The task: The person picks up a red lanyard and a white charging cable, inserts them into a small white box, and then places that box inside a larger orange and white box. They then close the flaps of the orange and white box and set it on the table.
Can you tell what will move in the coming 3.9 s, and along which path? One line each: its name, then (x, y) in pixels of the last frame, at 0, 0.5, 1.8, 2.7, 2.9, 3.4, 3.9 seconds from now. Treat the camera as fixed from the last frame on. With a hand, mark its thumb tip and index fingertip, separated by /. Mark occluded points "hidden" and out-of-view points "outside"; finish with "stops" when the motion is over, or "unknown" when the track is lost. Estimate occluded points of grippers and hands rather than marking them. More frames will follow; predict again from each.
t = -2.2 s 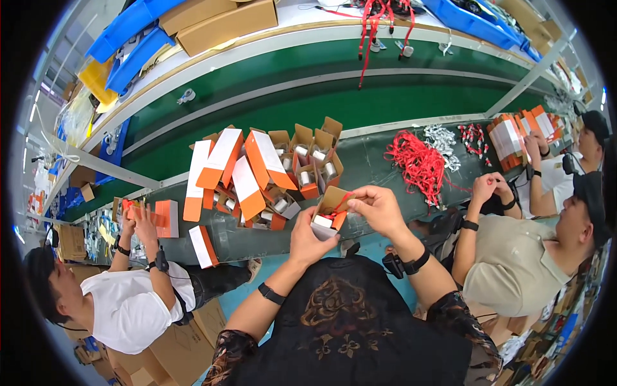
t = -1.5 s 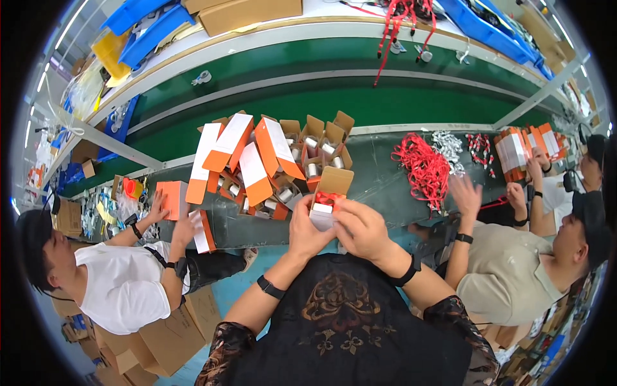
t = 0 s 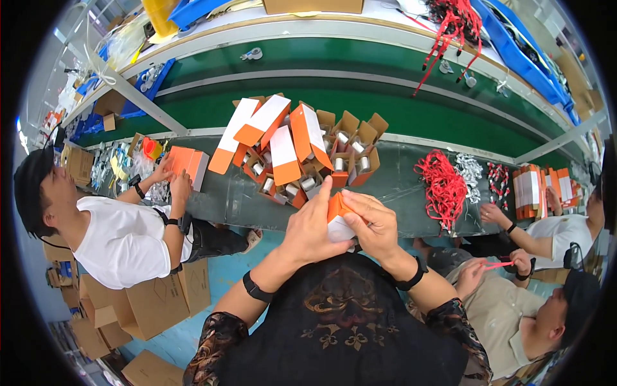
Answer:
orange and white box: (340, 217) (322, 220) (212, 173) (197, 162) (197, 162) hidden hidden
orange and white box: (232, 134) (232, 134) (232, 134) (232, 134) (237, 130) (201, 131) (352, 188)
left hand: (348, 240)/(323, 179) (335, 242)/(299, 185) (217, 189)/(200, 184) (232, 171)/(218, 160) (236, 161)/(218, 151) (178, 136)/(155, 131) (281, 221)/(257, 169)
right hand: (344, 218)/(344, 200) (332, 216)/(329, 201) (351, 255)/(353, 247) (389, 254)/(392, 257) (393, 254)/(394, 256) (380, 251)/(380, 252) (370, 232)/(369, 229)

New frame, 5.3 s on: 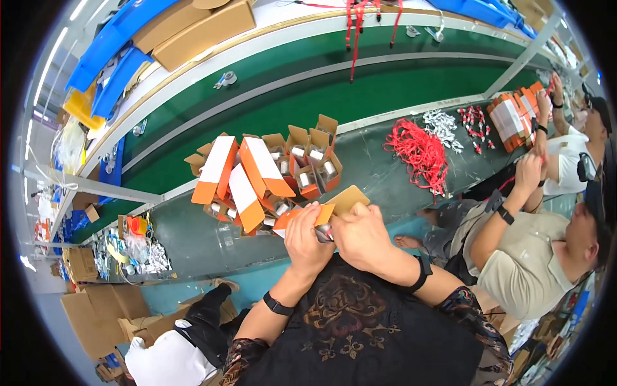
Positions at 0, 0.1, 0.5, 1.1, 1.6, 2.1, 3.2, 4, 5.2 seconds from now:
orange and white box: (310, 219) (306, 223) (303, 227) (311, 222) (307, 235) (298, 241) (221, 278) (202, 264) hidden
left hand: (329, 222)/(317, 208) (328, 224)/(314, 208) (326, 223)/(309, 205) (330, 226)/(308, 219) (330, 226)/(272, 211) (316, 228)/(276, 214) (279, 272)/(232, 260) (234, 265)/(204, 256) (212, 183)/(209, 167)
right hand: (338, 231)/(336, 223) (336, 236)/(334, 224) (328, 226)/(331, 219) (323, 234)/(326, 218) (313, 247)/(315, 225) (316, 235)/(312, 222) (253, 269)/(235, 256) (231, 280)/(211, 264) (382, 240)/(382, 231)

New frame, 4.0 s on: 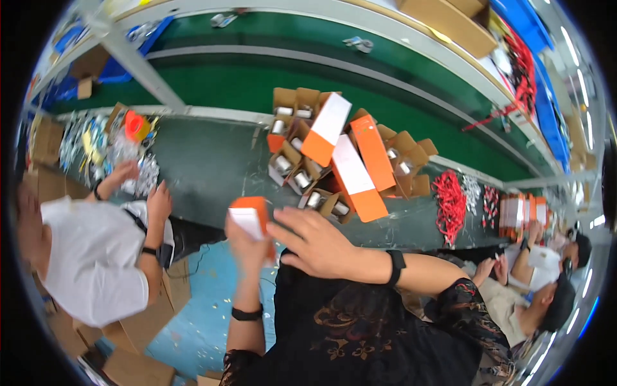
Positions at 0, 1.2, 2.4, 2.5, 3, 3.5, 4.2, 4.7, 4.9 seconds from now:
orange and white box: (251, 224) hidden (196, 170) stops
orange and white box: (326, 127) (332, 120) (423, 246) (421, 239) (441, 234) (425, 235) (451, 235) (449, 267) (446, 264)
bundled red lanyard and white cable: hidden hidden (392, 215) (404, 211) (461, 236) (450, 236) (434, 237) hidden hidden
left hand: (267, 231)/(231, 207) (297, 132)/(307, 114) (395, 250)/(390, 214) (392, 243)/(389, 212) (418, 246)/(423, 212) (403, 245)/(404, 211) (416, 243)/(416, 213) (429, 244)/(432, 225) (428, 242)/(427, 213)
right hand: (291, 257)/(277, 232) (400, 259)/(401, 251) (393, 217)/(393, 216) (405, 214)/(405, 214) (453, 242)/(464, 244) (414, 252)/(417, 236) (442, 252)/(457, 239) (431, 256)/(449, 237) (434, 252)/(449, 237)

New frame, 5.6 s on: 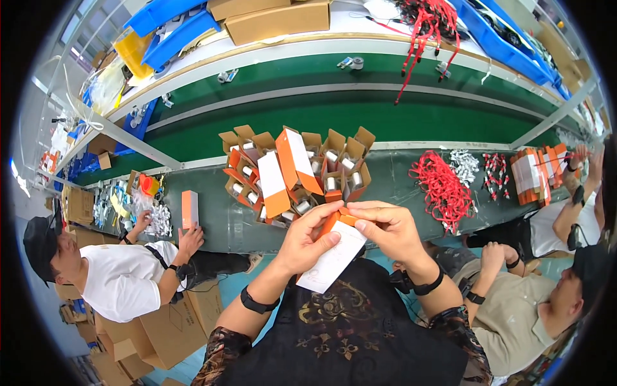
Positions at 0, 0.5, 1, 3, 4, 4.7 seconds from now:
orange and white box: (334, 252) (319, 256) (265, 255) (263, 250) (291, 259) (288, 262)
left hand: (338, 236)/(341, 207) (313, 263)/(299, 212) (260, 264)/(243, 234) (275, 277)/(253, 228) (285, 282)/(263, 233) (278, 281)/(255, 235)
right hand: (359, 225)/(351, 211) (316, 256)/(303, 235) (290, 249)/(281, 221) (298, 247)/(297, 240) (310, 256)/(306, 250) (285, 253)/(282, 245)

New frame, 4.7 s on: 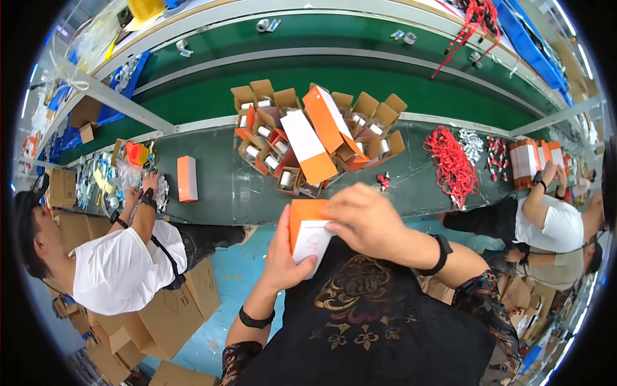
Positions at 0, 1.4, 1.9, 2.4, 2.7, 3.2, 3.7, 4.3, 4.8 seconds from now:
orange and white box: (309, 234) (200, 181) stops
orange and white box: (308, 188) (308, 188) (308, 188) (313, 188) (323, 202) (315, 222) (331, 225) (396, 204) (458, 172)
bundled red lanyard and white cable: (383, 180) (382, 182) (393, 192) (347, 212) (334, 219) hidden hidden hidden hidden
left hand: (313, 257)/(285, 205) (281, 227)/(263, 218) (315, 201)/(280, 201) (326, 192)/(296, 188) (336, 206)/(308, 206) (323, 226)/(304, 225) (333, 225)/(308, 223) (386, 211)/(354, 189) (405, 192)/(380, 163)
right hand: (332, 225)/(330, 216) (381, 186)/(389, 178) (388, 195)/(390, 185) (347, 215)/(345, 198) (334, 220)/(338, 211) (328, 238)/(323, 224) (342, 242)/(327, 229) (378, 213)/(374, 193) (404, 195)/(408, 170)

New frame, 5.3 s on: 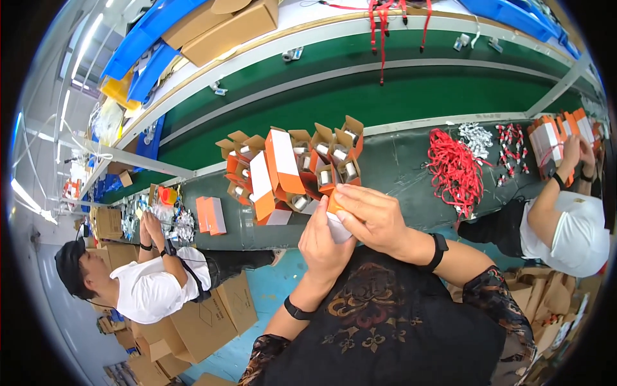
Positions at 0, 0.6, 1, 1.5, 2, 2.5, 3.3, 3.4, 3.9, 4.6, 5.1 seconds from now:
orange and white box: (340, 216) (265, 245) (255, 263) (226, 213) (236, 217) stops
red lanyard: hidden hidden hidden hidden (441, 173) (450, 145) (434, 145) (428, 140) (428, 179) (346, 265) (358, 262)
left hand: (349, 221)/(324, 200) (310, 243)/(276, 234) (270, 253)/(248, 245) (227, 217)/(221, 214) (300, 282)/(299, 277) (365, 212)/(359, 192) (372, 142)/(381, 147) (381, 152)/(390, 144) (391, 203)/(387, 222) (342, 247)/(350, 253) (358, 263)/(360, 263)
right hand: (344, 215)/(339, 196) (299, 258)/(287, 243) (333, 240)/(327, 228) (417, 253)/(420, 248) (438, 174)/(442, 171) (454, 146)/(452, 150) (468, 157)/(466, 171) (466, 131)/(466, 157) (469, 131)/(463, 157) (473, 149)/(476, 142) (491, 136)/(491, 132)

